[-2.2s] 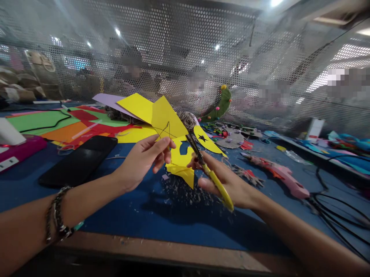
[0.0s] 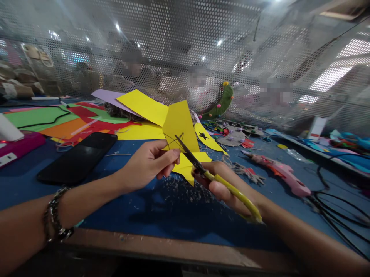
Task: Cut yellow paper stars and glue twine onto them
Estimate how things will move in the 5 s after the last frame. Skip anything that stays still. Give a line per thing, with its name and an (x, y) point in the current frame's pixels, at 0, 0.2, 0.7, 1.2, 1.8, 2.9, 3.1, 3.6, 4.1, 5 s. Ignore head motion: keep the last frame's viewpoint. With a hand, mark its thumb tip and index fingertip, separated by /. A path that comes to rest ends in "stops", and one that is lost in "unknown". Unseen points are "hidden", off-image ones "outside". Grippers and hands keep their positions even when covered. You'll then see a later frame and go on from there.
yellow paper piece: (180, 127) (180, 127) (182, 129) (182, 129) (181, 128) (177, 125) (177, 127) (173, 133) (174, 135) (173, 138)
left hand: (179, 152)/(175, 164) (179, 152)/(175, 163) (180, 153)/(174, 164) (180, 154)/(176, 167) (180, 153)/(177, 165) (175, 142)/(184, 164) (179, 146)/(185, 169) (182, 151)/(184, 177) (183, 153)/(186, 178) (179, 147)/(166, 178)
right hand: (210, 185)/(203, 185) (211, 185)/(207, 186) (210, 190)/(196, 183) (210, 184)/(202, 184) (210, 187)/(211, 187) (217, 190)/(200, 183) (216, 190)/(201, 185) (219, 182)/(206, 190) (228, 179)/(222, 197) (226, 182)/(212, 193)

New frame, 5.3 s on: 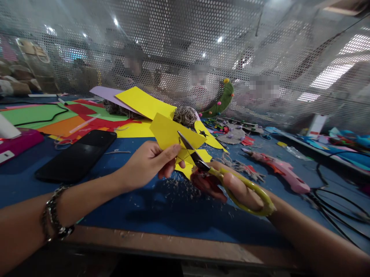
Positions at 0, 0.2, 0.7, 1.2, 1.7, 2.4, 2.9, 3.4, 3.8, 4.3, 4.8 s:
scissors with yellow and red handles: (208, 169) (208, 169) (207, 169) (207, 169) (206, 169) (204, 168) (201, 167) (201, 165) (202, 166) (204, 169) (205, 165)
yellow paper piece: (173, 135) (173, 136) (171, 135) (172, 135) (172, 136) (172, 135) (173, 131) (176, 124) (176, 123) (183, 127) (183, 128)
left hand: (181, 146)/(169, 176) (181, 146)/(171, 174) (179, 145)/(170, 174) (178, 144)/(169, 174) (177, 143)/(169, 174) (178, 143)/(175, 168) (176, 138)/(180, 155) (171, 138)/(168, 150) (173, 138)/(169, 151) (179, 145)/(176, 157) (176, 143)/(173, 156)
right hand: (225, 177)/(213, 190) (224, 175)/(213, 192) (219, 168)/(216, 195) (216, 169)/(216, 197) (212, 169)/(217, 192) (206, 166)/(216, 186) (200, 165)/(210, 184) (202, 165)/(208, 186) (203, 168)/(204, 187) (208, 171)/(205, 185) (202, 168)/(211, 183)

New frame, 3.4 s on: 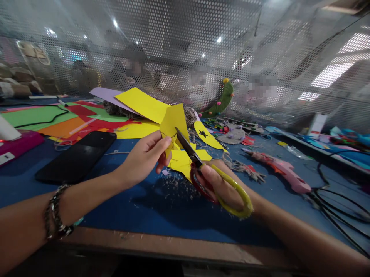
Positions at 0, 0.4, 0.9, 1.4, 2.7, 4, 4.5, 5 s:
yellow paper piece: (175, 125) (175, 124) (182, 128) (182, 128) (186, 134) (193, 137) stops
left hand: (171, 139)/(168, 151) (172, 139)/(168, 152) (178, 146)/(175, 157) (175, 143)/(172, 156) (169, 131)/(167, 146) (172, 134)/(174, 151) stops
right hand: (201, 165)/(207, 186) (202, 168)/(203, 187) (206, 172)/(204, 185) (201, 168)/(211, 184) (212, 187)/(202, 187) (215, 184)/(210, 188) (213, 186)/(211, 185) (208, 184)/(211, 184)

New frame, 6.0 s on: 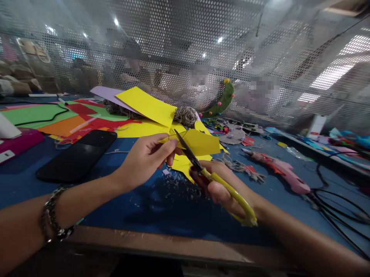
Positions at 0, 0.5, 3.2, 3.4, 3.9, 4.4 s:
scissors with yellow and red handles: (202, 171) (202, 171) (219, 166) (217, 166) (212, 165) (211, 168)
yellow paper piece: (197, 142) (197, 142) (187, 115) (189, 119) (182, 120) (186, 125)
left hand: (176, 140)/(174, 158) (177, 139)/(173, 159) (180, 140)/(178, 164) (179, 141)/(178, 165) (175, 136)/(177, 155) (177, 142)/(176, 162)
right hand: (212, 184)/(202, 187) (210, 184)/(210, 191) (245, 182)/(219, 189) (234, 186)/(218, 183) (223, 184)/(214, 182) (219, 185)/(210, 179)

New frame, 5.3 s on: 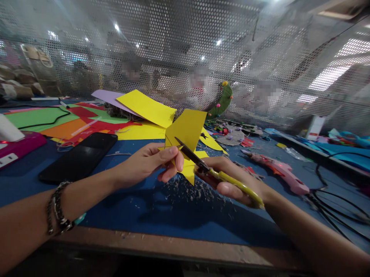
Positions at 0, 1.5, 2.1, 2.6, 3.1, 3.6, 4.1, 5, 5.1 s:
yellow paper piece: (186, 130) (195, 134) (197, 135) (199, 139) (201, 141) (201, 142) (199, 142) (200, 134) (201, 134)
left hand: (178, 148)/(181, 172) (178, 148)/(178, 169) (176, 144)/(172, 164) (176, 143)/(168, 160) (177, 146)/(167, 163) (177, 146)/(167, 162) (176, 147)/(167, 163) (183, 152)/(181, 169) (182, 151)/(180, 168)
right hand: (218, 187)/(214, 185) (220, 186)/(212, 190) (222, 183)/(214, 189) (215, 186)/(200, 184) (218, 187)/(202, 186) (219, 188)/(207, 186) (218, 185)/(207, 186) (222, 187)/(196, 183) (223, 188)/(192, 181)

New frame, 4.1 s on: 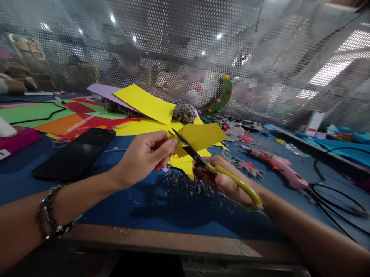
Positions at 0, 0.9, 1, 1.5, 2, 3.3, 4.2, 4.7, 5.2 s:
scissors with yellow and red handles: (205, 165) (206, 165) (206, 165) (205, 167) (207, 168) hidden (203, 163) (216, 144) (219, 142)
yellow paper piece: (200, 136) (201, 127) (202, 128) (204, 134) (203, 129) (195, 128) (186, 137) hidden hidden
small yellow paper star: hidden hidden hidden hidden hidden hidden (188, 156) (183, 155) (165, 137)
left hand: (175, 142)/(167, 158) (183, 147)/(181, 164) (182, 146)/(180, 163) (181, 145)/(176, 167) (184, 148)/(183, 169) (181, 144)/(180, 165) (185, 150)/(182, 170) (185, 154)/(182, 153) (165, 134)/(161, 137)
right hand: (220, 179)/(207, 181) (225, 181)/(196, 178) (225, 182)/(192, 176) (218, 187)/(190, 173) (224, 177)/(205, 184) unknown

